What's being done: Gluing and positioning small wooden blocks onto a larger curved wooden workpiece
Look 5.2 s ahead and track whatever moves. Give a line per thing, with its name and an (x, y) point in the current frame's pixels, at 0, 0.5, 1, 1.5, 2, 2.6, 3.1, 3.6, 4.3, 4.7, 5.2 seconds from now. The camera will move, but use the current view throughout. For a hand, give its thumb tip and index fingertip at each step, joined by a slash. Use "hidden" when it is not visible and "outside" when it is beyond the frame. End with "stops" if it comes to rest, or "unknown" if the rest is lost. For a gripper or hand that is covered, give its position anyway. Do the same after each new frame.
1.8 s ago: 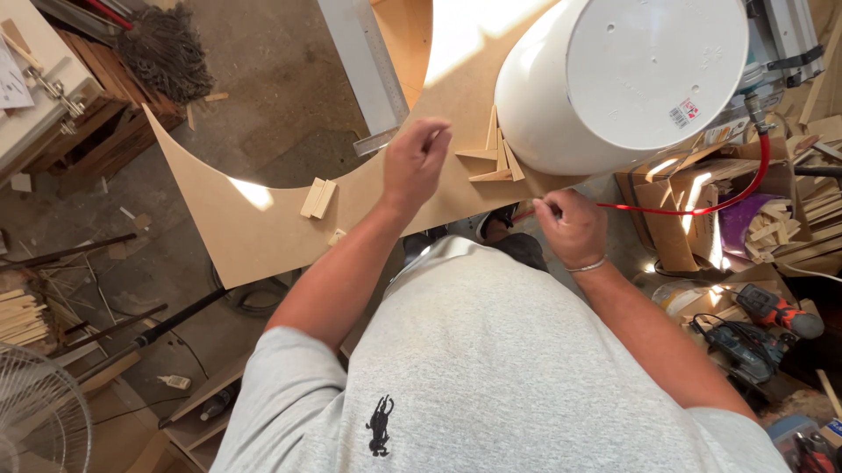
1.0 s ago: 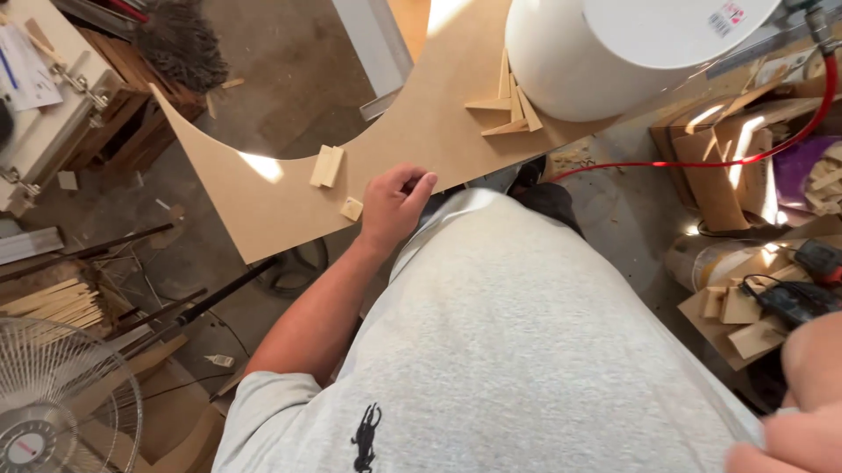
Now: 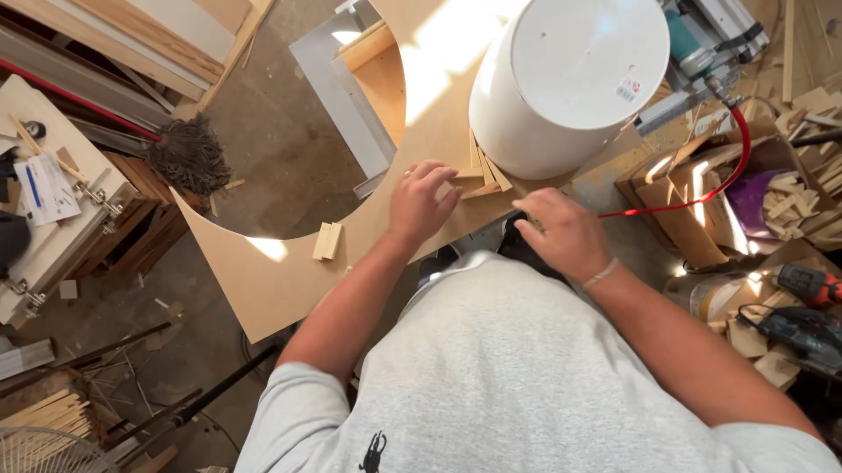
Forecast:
white plastic bucket: (568, 81) (568, 81) (568, 81) (568, 81) (568, 81) (568, 81) (568, 81) (566, 41) outside outside outside
cluster of wooden wedges: (492, 176) (492, 175) (488, 174) (488, 177) (488, 178) (491, 180) (491, 180) (491, 180) (495, 180) (498, 181) (525, 146)
thin wooden wedge: (468, 173) (468, 173) (468, 173) (468, 173) (468, 173) (468, 173) (468, 173) (468, 173) (468, 173) (478, 174) (485, 174)
left hand: (459, 194)/(457, 176) (473, 183)/(475, 167) (471, 181)/(474, 172) (468, 184)/(473, 170) (467, 189)/(473, 170) (458, 177)/(460, 151) (457, 201)/(453, 183) (480, 209)/(471, 196) (488, 204)/(480, 192) (480, 185)/(471, 165) (483, 179)/(483, 164)
right hand: (517, 222)/(517, 206) (499, 200)/(494, 190) (501, 200)/(493, 188) (506, 204)/(503, 180) (501, 204)/(497, 182) (502, 203)/(504, 188) (578, 187)/(592, 182) (577, 148)/(598, 151) (549, 69)/(560, 65) (512, 196)/(496, 173) (534, 161)/(532, 155)

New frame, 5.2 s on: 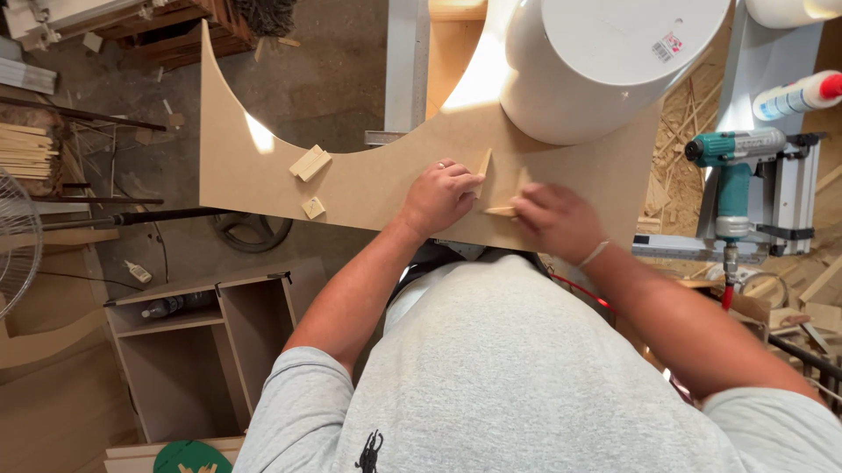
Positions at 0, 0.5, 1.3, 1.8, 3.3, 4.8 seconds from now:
cluster of wooden wedges: (518, 197) (574, 185) (561, 167) (565, 184) stops
thin wooden wedge: (484, 166) (479, 173) (479, 182) (475, 192) stops
thin wooden wedge: (475, 195) (481, 198) (477, 196) (475, 206) (478, 215) (479, 216)
left hand: (471, 197)/(478, 185) (474, 190)/(481, 173) (475, 199)/(483, 172) (473, 200)/(478, 188) (476, 197)/(485, 189) (477, 219)/(489, 196)
right hand: (516, 215)/(517, 209) (528, 224)/(525, 215) (538, 180)/(547, 174) (483, 206)/(488, 198) (490, 207)/(496, 194) (492, 207)/(495, 192)

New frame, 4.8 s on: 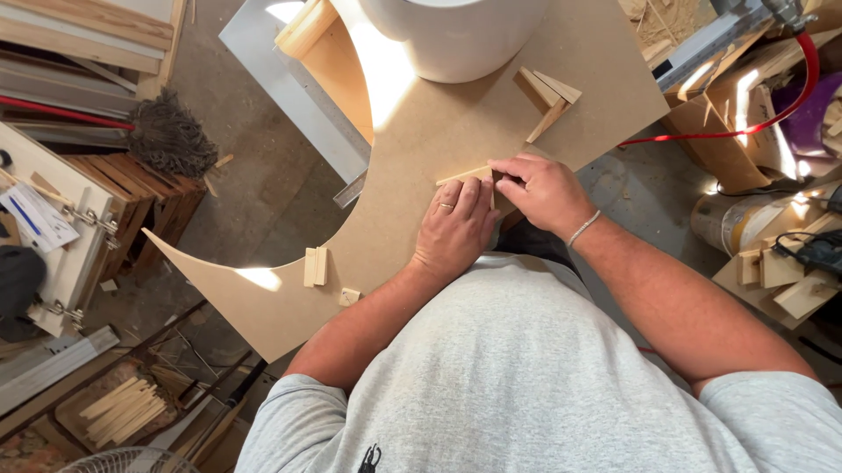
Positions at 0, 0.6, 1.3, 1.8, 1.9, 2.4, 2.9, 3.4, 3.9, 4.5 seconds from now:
small rectangular wooden block: (311, 267) (311, 267) (311, 267) (311, 267) (311, 267) (381, 201) (415, 130) (432, 122) stops
small rectangular wooden block: (321, 265) (321, 265) (321, 265) (321, 265) (321, 265) (390, 206) (430, 138) (461, 155) (473, 165) (479, 165)
left hand: (495, 211)/(488, 181) (500, 210)/(488, 179) (506, 204)/(491, 197) (344, 304)/(321, 317) (333, 309)/(304, 318) (386, 227)/(366, 211) (401, 149)/(392, 129) (419, 235)/(411, 225) (460, 193)/(458, 164) (463, 184)/(469, 167)
right hand: (498, 182)/(489, 165) (508, 195)/(493, 182) outside (592, 10)/(602, 32) (593, 13)/(599, 29) (514, 124)/(518, 123) (449, 149)/(438, 134) (479, 164)/(481, 157) (486, 171)/(491, 161) (491, 188)/(487, 176)

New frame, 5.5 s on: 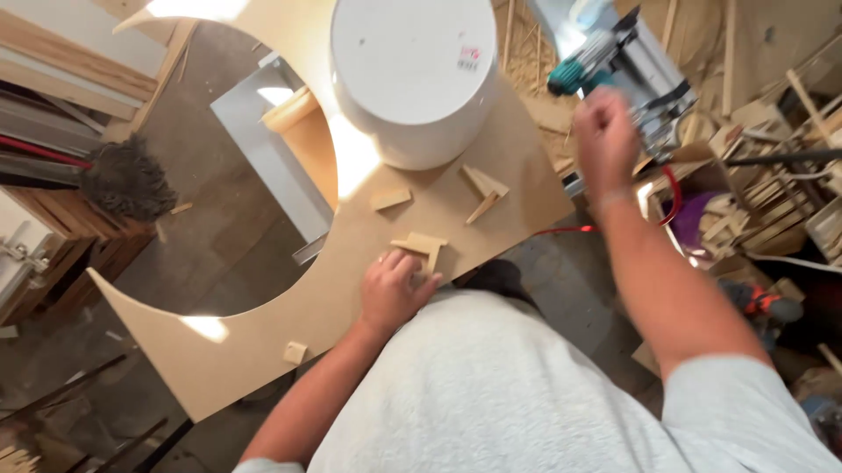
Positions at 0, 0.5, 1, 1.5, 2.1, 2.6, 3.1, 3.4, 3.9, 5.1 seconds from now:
white glue bottle with red cap: (589, 11) (589, 2) (676, 136) (648, 284) (470, 325) (471, 323) (478, 315) (474, 319) (634, 147) (510, 137)
thin wooden wedge: (433, 259) (430, 259) (415, 274) (395, 314) (395, 398) (397, 402) (401, 398) (403, 388) (402, 334) (429, 277)
left hand: (439, 274)/(417, 275) (441, 266)/(421, 269) (415, 281)/(405, 280) (385, 312)/(389, 308) (388, 383)/(388, 382) (391, 388)/(394, 384) (393, 385)/(397, 382) (396, 376)/(398, 372) (388, 324)/(394, 324) (406, 266)/(412, 259)
right hand: (575, 114)/(587, 104) (578, 2)/outside (705, 138)/(654, 121) (692, 317)/(695, 263) (454, 340)/(458, 302) (447, 336)/(451, 301) (457, 330)/(460, 300) (453, 341)/(461, 298) (680, 169)/(624, 161) (437, 276)/(450, 266)

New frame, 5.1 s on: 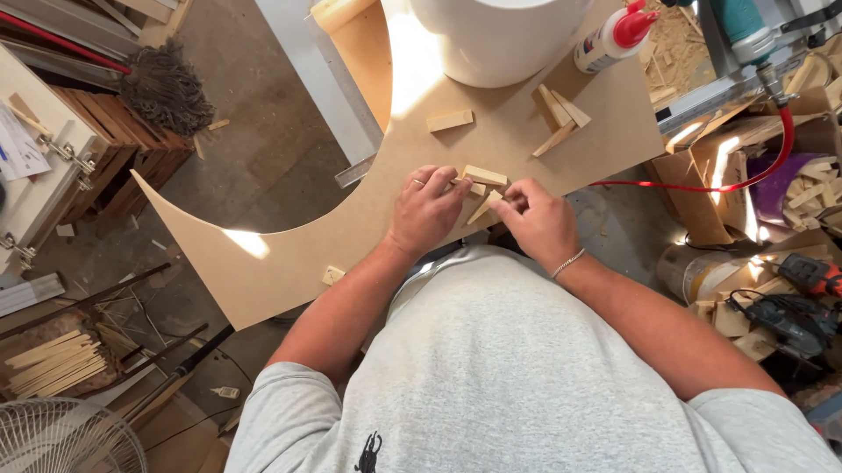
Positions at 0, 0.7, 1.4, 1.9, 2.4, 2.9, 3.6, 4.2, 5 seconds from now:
thin wooden wedge: (471, 187) (460, 197) (449, 217) (434, 236) (448, 231) (450, 232) (463, 210) stops
thin wooden wedge: (484, 206) (494, 208) (482, 242) (480, 246) (481, 231) (479, 228) (483, 220) stops
small rectangular wooden block: (485, 175) (485, 175) (485, 175) (485, 175) (485, 175) (485, 175) (485, 175) (485, 175) (462, 157)
left hand: (461, 191)/(469, 184) (455, 206)/(452, 196) (449, 221)/(446, 216) (439, 239)/(434, 232) (447, 233)/(442, 231) (449, 236)/(443, 235) (462, 214)/(456, 209) (460, 194)/(464, 166) (448, 184)/(443, 164)
right hand: (493, 206)/(508, 197) (498, 217)/(507, 188) (485, 237)/(496, 211) (474, 258)/(468, 232) (479, 243)/(472, 195) (486, 234)/(475, 203) (490, 209)/(485, 189) (516, 205)/(526, 180) (492, 212)/(487, 200)

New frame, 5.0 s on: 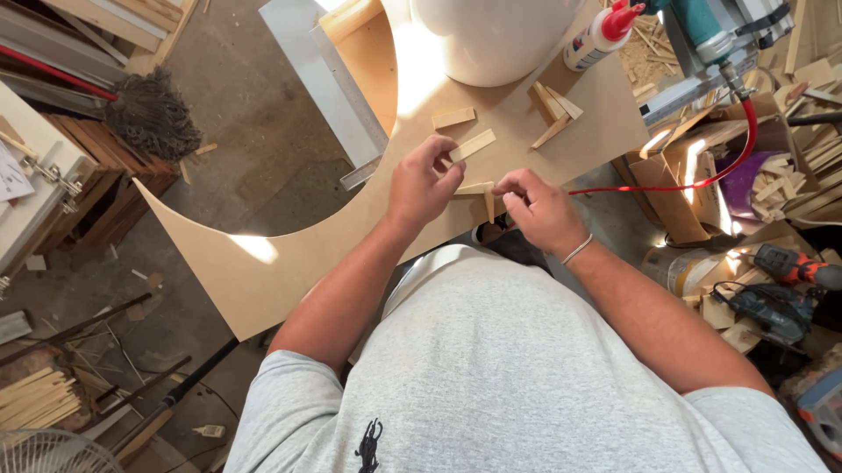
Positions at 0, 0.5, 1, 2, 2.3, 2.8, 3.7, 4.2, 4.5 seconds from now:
small rectangular wooden block: (472, 145) (458, 187) (479, 199) (470, 211) (477, 211) (461, 195) (484, 244) (471, 179) (485, 155)
left hand: (462, 168)/(456, 150) (463, 198)/(458, 178) (484, 209)/(490, 180) (466, 200)/(476, 200) (473, 214)/(479, 210) (458, 202)/(459, 190) (484, 251)/(500, 237) (474, 189)/(475, 172) (482, 164)/(478, 153)
right hand: (505, 193)/(499, 182) (505, 202)/(518, 167) (504, 211)/(526, 171) (481, 219)/(494, 167) (481, 216)/(496, 167) (506, 199)/(519, 166) (503, 257)/(468, 200) (561, 193)/(561, 191) (565, 167)/(558, 168)

